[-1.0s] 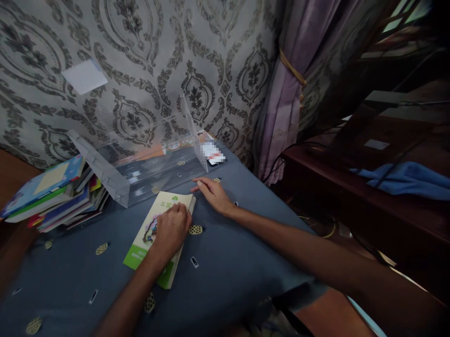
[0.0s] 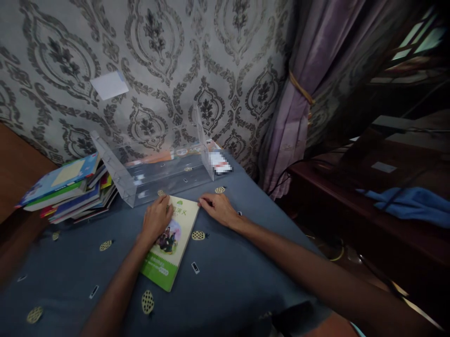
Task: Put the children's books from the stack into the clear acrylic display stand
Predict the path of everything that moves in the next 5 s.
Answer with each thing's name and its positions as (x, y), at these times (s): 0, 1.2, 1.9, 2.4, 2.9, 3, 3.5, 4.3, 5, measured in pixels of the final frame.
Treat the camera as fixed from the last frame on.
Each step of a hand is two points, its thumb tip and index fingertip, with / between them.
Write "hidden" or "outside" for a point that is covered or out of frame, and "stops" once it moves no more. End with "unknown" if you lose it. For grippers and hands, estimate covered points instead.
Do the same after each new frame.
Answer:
cream and green paperback book: (168, 238) (162, 239) (170, 233) (171, 232) (173, 227) stops
left hand: (170, 204)/(172, 198) (191, 220)/(200, 210) (187, 214)/(188, 200) (189, 209)/(188, 197) (178, 232)/(177, 215) (179, 229)/(177, 213) (182, 208)/(181, 197) (193, 234)/(199, 222) (198, 258)/(200, 246)
right hand: (201, 200)/(199, 207) (197, 208)/(196, 211) (191, 201)/(186, 197) (191, 200)/(183, 197) (190, 207)/(182, 204) (189, 207)/(181, 204) (188, 199)/(181, 196) (186, 199)/(181, 193) (192, 228)/(183, 219)

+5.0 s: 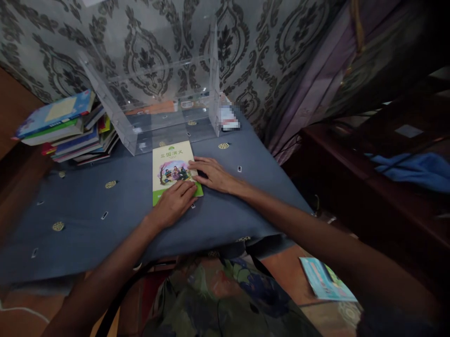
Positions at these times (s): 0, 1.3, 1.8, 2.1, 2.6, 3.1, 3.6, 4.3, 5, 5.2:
left hand: (197, 198)/(200, 189) (197, 198)/(199, 190) (180, 212)/(191, 201) (198, 201)/(204, 189) (181, 205)/(191, 194) (176, 189)/(174, 169) (173, 175)/(164, 162) (166, 164)/(163, 153) (169, 159)/(163, 153) (166, 154)/(159, 148)
right hand: (193, 176)/(186, 168) (198, 192)/(190, 177) (198, 194)/(189, 177) (198, 195)/(190, 176) (198, 196)/(189, 180) (176, 179)/(171, 168) (180, 159)/(181, 147) (178, 177)/(182, 160) (180, 174)/(184, 153) (180, 164)/(188, 145)

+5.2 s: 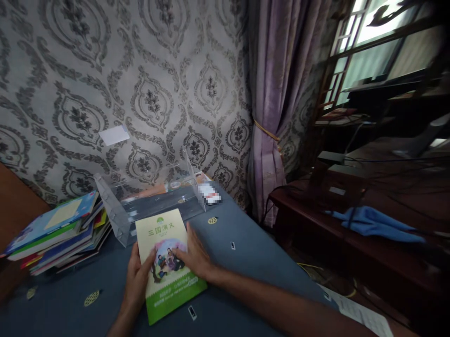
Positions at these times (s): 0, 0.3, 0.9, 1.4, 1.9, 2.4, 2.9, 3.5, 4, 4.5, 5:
cream and green paperback book: (168, 259) (162, 238) (165, 238) (166, 237) (166, 237) (166, 237) (165, 237) (164, 239) (162, 245) (154, 215) (166, 223)
left hand: (156, 247)/(150, 237) (155, 237)/(147, 229) (171, 245)/(167, 235) (173, 246)/(168, 237) (172, 247)/(168, 238) (172, 247)/(167, 237) (173, 248)/(168, 237) (173, 249)/(168, 239) (162, 245)/(157, 239) (134, 208)/(134, 206) (160, 210)/(159, 210)
right hand: (171, 252)/(178, 227) (177, 236)/(173, 227) (175, 241)/(174, 237) (177, 242)/(174, 237) (178, 243)/(175, 239) (178, 244)/(175, 240) (178, 244)/(175, 239) (178, 243)/(174, 237) (168, 235)/(167, 231) (160, 202)/(150, 196) (175, 214)/(166, 203)

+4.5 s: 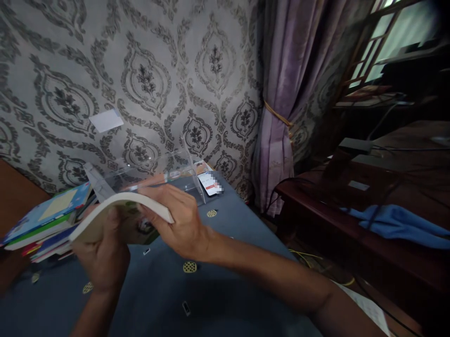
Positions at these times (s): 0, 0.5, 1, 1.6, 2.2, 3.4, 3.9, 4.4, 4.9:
cream and green paperback book: (132, 221) (157, 222) (162, 226) (169, 222) (184, 259) (187, 262) (187, 267) stops
left hand: (114, 209)/(117, 204) (150, 207)/(152, 205) (157, 221)/(158, 213) (167, 237)/(166, 231) (165, 247)/(171, 232) (169, 247)/(175, 234) (169, 247)/(174, 234) stops
right hand: (139, 205)/(130, 195) (166, 211)/(156, 199) (180, 214)/(177, 212) (193, 221)/(190, 221) (189, 237)/(186, 234) unknown

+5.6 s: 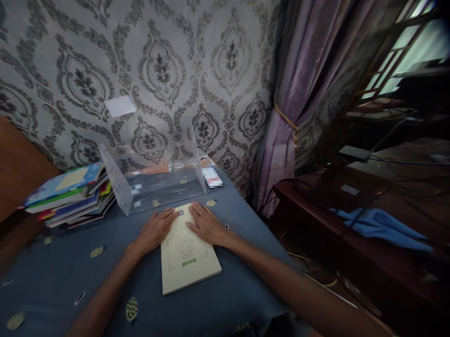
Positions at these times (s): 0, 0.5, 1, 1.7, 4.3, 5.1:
cream and green paperback book: (185, 246) (185, 246) (185, 246) (185, 246) (165, 106) (166, 108)
left hand: (171, 223)/(178, 214) (192, 231)/(199, 223) (207, 280)/(223, 266) (192, 295)/(200, 262) (151, 115)/(153, 109) (156, 108)/(158, 105)
right hand: (185, 223)/(189, 208) (186, 215)/(188, 204) (185, 219)/(188, 204) (185, 225)/(187, 209) (185, 117)/(180, 113) (184, 112)/(180, 110)

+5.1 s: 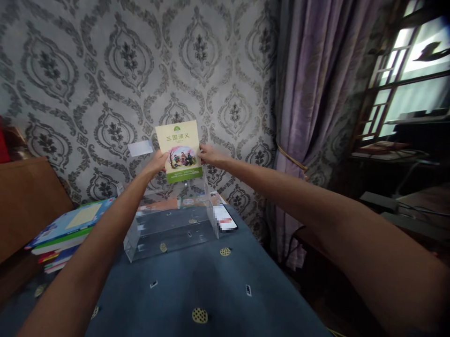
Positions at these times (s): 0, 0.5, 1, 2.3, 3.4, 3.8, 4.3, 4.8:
thin blue book with pale yellow label: (75, 220) (75, 220) (75, 220) (75, 220) (74, 222) (64, 236) (109, 305) (133, 318)
left hand: (172, 153)/(174, 150) (174, 159)/(175, 160) unknown
right hand: (197, 156)/(193, 155) (201, 160)/(196, 162) (200, 160)/(196, 162) (207, 158)/(204, 160) (181, 316)/(185, 327) (182, 315)/(186, 323) (186, 301)/(187, 309) (188, 303)/(184, 306)

